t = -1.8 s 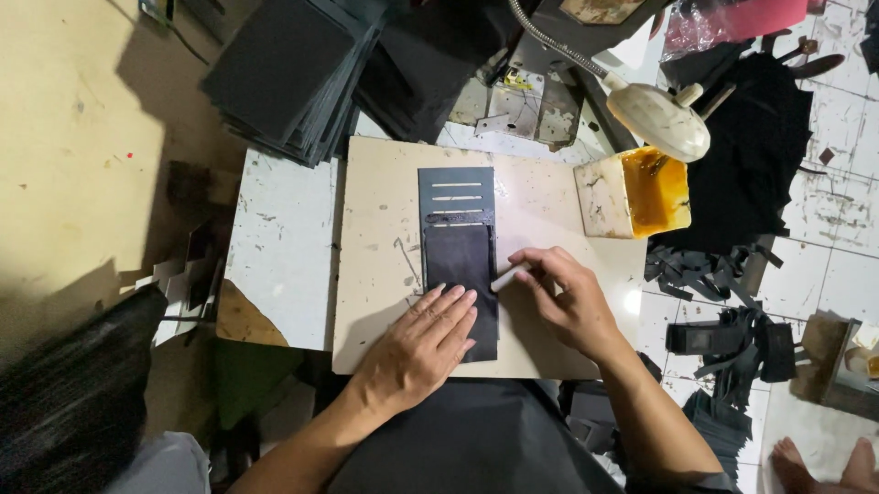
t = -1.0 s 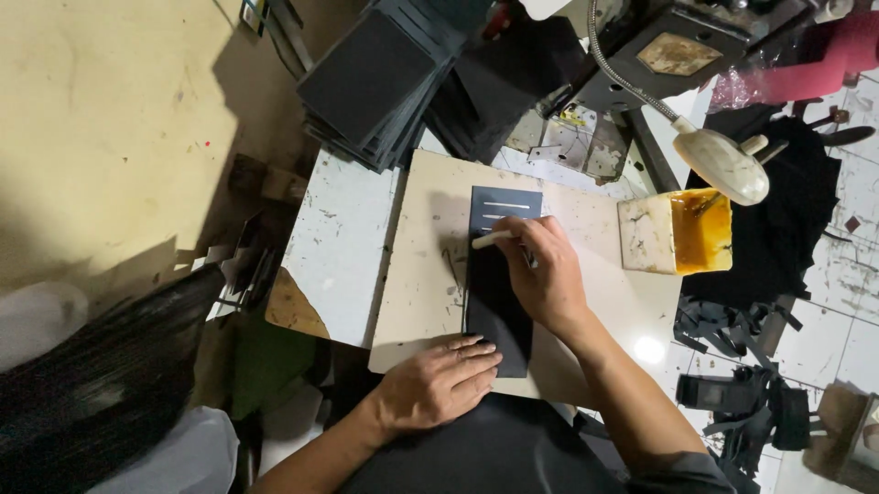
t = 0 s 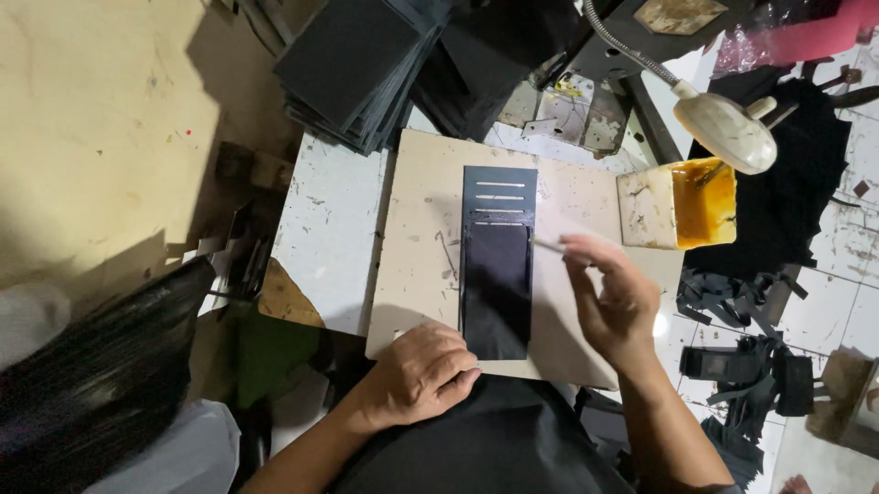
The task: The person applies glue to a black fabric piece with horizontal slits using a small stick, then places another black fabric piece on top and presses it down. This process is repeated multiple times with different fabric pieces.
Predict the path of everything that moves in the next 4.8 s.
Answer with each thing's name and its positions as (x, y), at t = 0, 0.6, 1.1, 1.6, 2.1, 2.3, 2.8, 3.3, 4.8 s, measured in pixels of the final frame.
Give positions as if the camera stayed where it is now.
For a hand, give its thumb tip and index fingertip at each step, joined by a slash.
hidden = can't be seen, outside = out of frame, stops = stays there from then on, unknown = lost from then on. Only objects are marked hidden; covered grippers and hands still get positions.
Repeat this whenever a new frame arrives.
white glue applicator stick: (552, 247) (572, 183) stops
black fabric lining piece: (496, 292) (495, 296) (499, 275) (491, 253) (491, 251) (493, 250) (486, 263) (481, 282) (480, 268)
left hand: (477, 370)/(469, 363) (472, 364)/(480, 350) (476, 258)/(472, 266) (468, 240)/(455, 255) (467, 243)/(455, 257) (467, 243)/(454, 257) (469, 246)/(456, 260) (476, 274)/(473, 235) (442, 244)/(449, 211)
right hand: (562, 270)/(560, 247) (558, 234)/(564, 200) (531, 268)/(552, 254) (522, 251)/(531, 240) (519, 249)/(516, 230) (520, 246)/(518, 228) (494, 271)/(492, 232) (481, 274)/(486, 233) (514, 243)/(527, 201)

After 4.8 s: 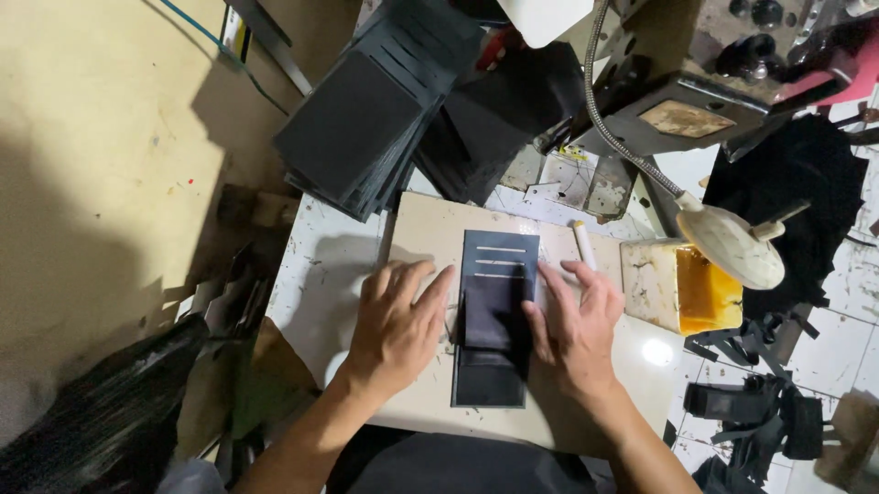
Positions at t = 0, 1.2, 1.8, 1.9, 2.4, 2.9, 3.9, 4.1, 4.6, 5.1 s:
white glue applicator stick: (584, 244) (584, 244) (584, 244) (596, 249) (661, 276) (740, 308) (721, 299) (729, 306) (537, 317) (517, 311)
dark panel with horizontal slits: (497, 274) (497, 274) (497, 274) (497, 274) (496, 279) (520, 336) (483, 315) (484, 315) stops
black fabric lining piece: (493, 327) (493, 327) (493, 327) (493, 327) (496, 322) (490, 370) (412, 322) (406, 320) stops
left hand: (447, 299)/(455, 268) (517, 470)/(524, 433) (404, 327)/(406, 306) (414, 321)/(407, 286) (486, 288)/(454, 236) (505, 337)/(527, 307) (496, 385)/(488, 315) (494, 388)/(483, 315) (498, 395)/(479, 312) (499, 388)/(481, 307)
right hand: (521, 303)/(537, 261) (515, 266)/(538, 214) (474, 329)/(477, 258) (579, 305)/(574, 246) (581, 229)/(578, 211) (716, 302)/(735, 294) (731, 295)/(734, 279) (741, 303)/(745, 289) (551, 315)/(545, 314) (531, 307)/(524, 309)

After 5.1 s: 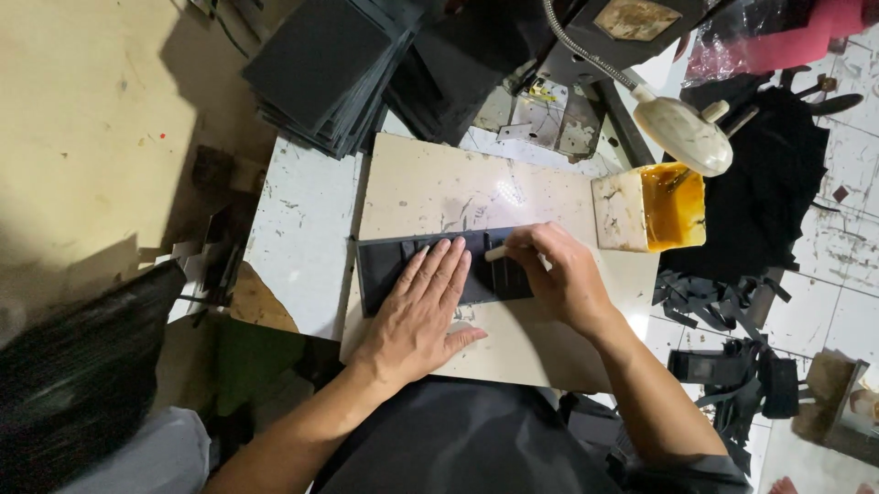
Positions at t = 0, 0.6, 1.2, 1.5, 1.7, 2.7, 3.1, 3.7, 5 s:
white glue applicator stick: (500, 252) (488, 248) (496, 277) (494, 276) (500, 272) (499, 303) (501, 312) (675, 229) (527, 264)
dark panel with horizontal slits: (475, 269) (472, 269) (471, 262) (471, 262) (473, 264) (475, 271) (474, 270) (501, 266) (485, 236)
black fabric lining piece: (389, 272) (385, 270) (385, 257) (464, 258) (466, 257) (462, 276) (461, 275) (468, 295) (479, 282)
left hand: (486, 334)/(466, 254) (486, 334)/(464, 256) (470, 296)/(459, 243) (464, 263)/(457, 215) (461, 264)/(456, 218) (455, 267)/(449, 232) (454, 264)/(449, 228) (462, 267)/(437, 221) (497, 355)/(500, 313)
right hand: (513, 250)/(506, 249) (507, 247)/(494, 249) (512, 273)/(501, 273) (511, 279)/(502, 277) (518, 270)/(505, 271) (508, 299)/(500, 296) (518, 307)/(505, 305) (672, 218)/(676, 223) (546, 279)/(535, 257)

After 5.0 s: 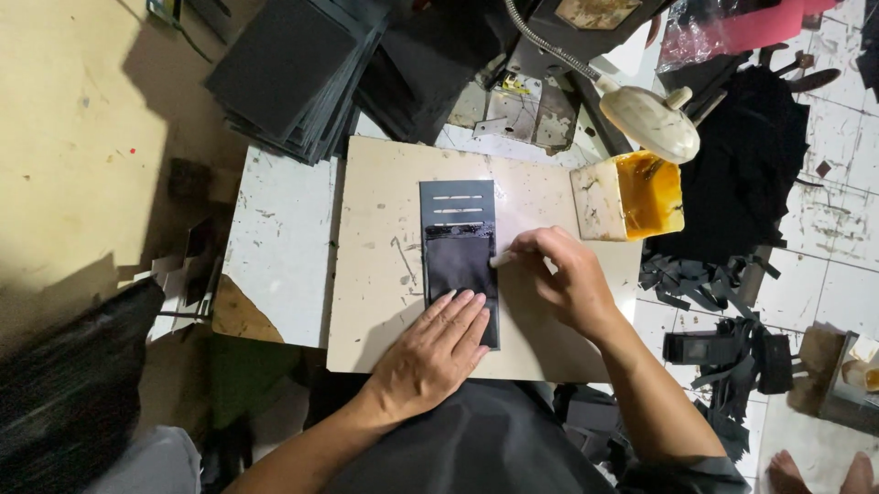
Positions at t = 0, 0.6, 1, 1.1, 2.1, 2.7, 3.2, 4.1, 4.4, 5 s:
white glue applicator stick: (504, 258) (491, 255) (435, 241) (434, 246) (558, 176) (561, 178) stops
dark panel with horizontal slits: (457, 233) (459, 230) (460, 215) (460, 216) (466, 229) stops
black fabric lining piece: hidden hidden hidden hidden (446, 68) (428, 119) (489, 338) (471, 295) stops
left hand: (482, 351)/(483, 309) (482, 349)/(484, 311) (484, 346)/(490, 312) (486, 346)/(490, 312) (436, 138)/(451, 95) (461, 171)/(469, 141) (466, 327)/(461, 331) (448, 268)/(432, 285) stops
right hand: (526, 271)/(514, 250) (509, 258)/(504, 253) (451, 242)/(445, 236) (451, 249)/(444, 241) (535, 225)/(543, 188) (529, 240)/(514, 214) (499, 320)/(490, 316) (498, 249)/(507, 249) (497, 250)/(506, 249) (494, 251)/(507, 240)

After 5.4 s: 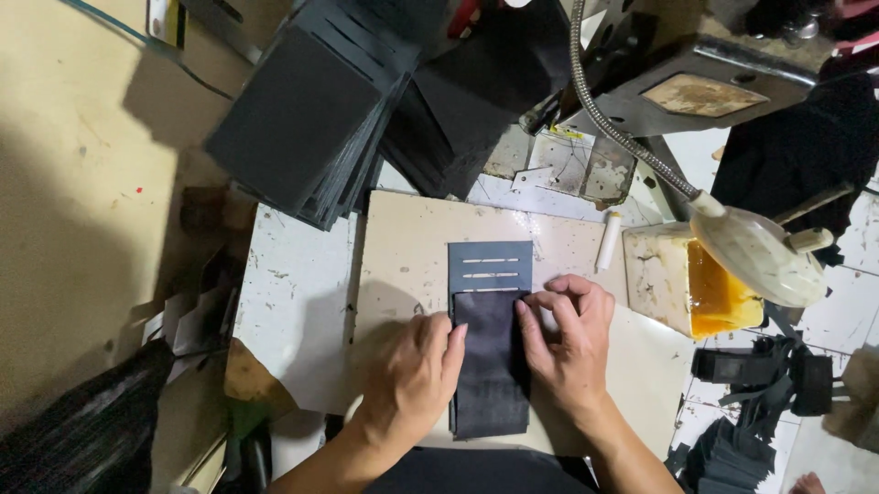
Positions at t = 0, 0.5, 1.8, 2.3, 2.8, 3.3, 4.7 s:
white glue applicator stick: (608, 240) (608, 240) (608, 240) (608, 240) (608, 240) (599, 221) (701, 291)
dark panel with horizontal slits: (490, 279) (490, 279) (490, 279) (490, 279) (490, 279) (487, 268) (494, 331)
black fabric lining piece: (490, 362) (491, 367) (484, 366) (476, 322) (481, 327) (483, 357) (426, 369)
left hand: (461, 334)/(449, 329) (479, 344)/(466, 299) (432, 303)/(453, 291) (517, 398)/(522, 351) (512, 417)/(512, 365) (473, 292)/(448, 234) (476, 331)/(508, 286)
right hand: (519, 310)/(528, 300) (521, 305)/(559, 267) (456, 298)/(485, 250) (513, 275)/(544, 218) (476, 241)/(471, 171) (576, 255)/(581, 231) (708, 285)/(709, 270)

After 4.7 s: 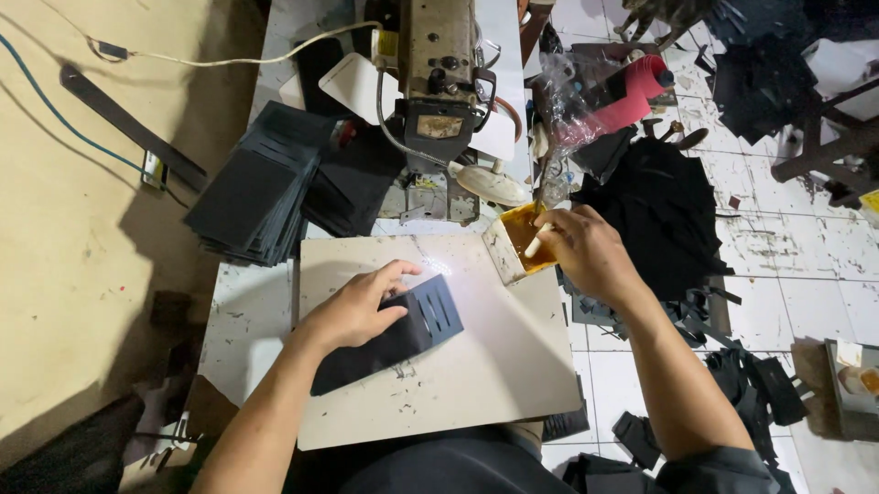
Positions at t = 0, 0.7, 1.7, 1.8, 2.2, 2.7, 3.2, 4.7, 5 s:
white glue applicator stick: (538, 240) (418, 274) (410, 272) (415, 280) (419, 288) (418, 296) (425, 320) (538, 235) (534, 270)
dark panel with horizontal slits: (419, 320) (409, 306) (410, 304) (409, 303) (406, 304) (405, 303) (409, 302) (397, 290) (400, 286)
black fabric lining piece: (368, 354) (322, 336) (391, 313) (393, 313) (392, 313) (393, 312) (387, 312) (414, 356) (422, 340)
left hand: (399, 314)/(413, 275) (399, 332)/(385, 301) (397, 329)/(381, 301) (396, 328)/(381, 302) (396, 327)/(381, 301) (396, 328)/(382, 302) (390, 314)/(374, 284) (388, 324)/(349, 276) (427, 369)/(417, 326)
right hand: (541, 235)/(538, 226) (432, 266)/(423, 260) (424, 268)/(413, 263) (428, 277)/(415, 272) (433, 288)/(420, 281) (430, 294)/(420, 291) (439, 316)/(428, 315) (544, 232)/(543, 222) (544, 263)/(533, 253)

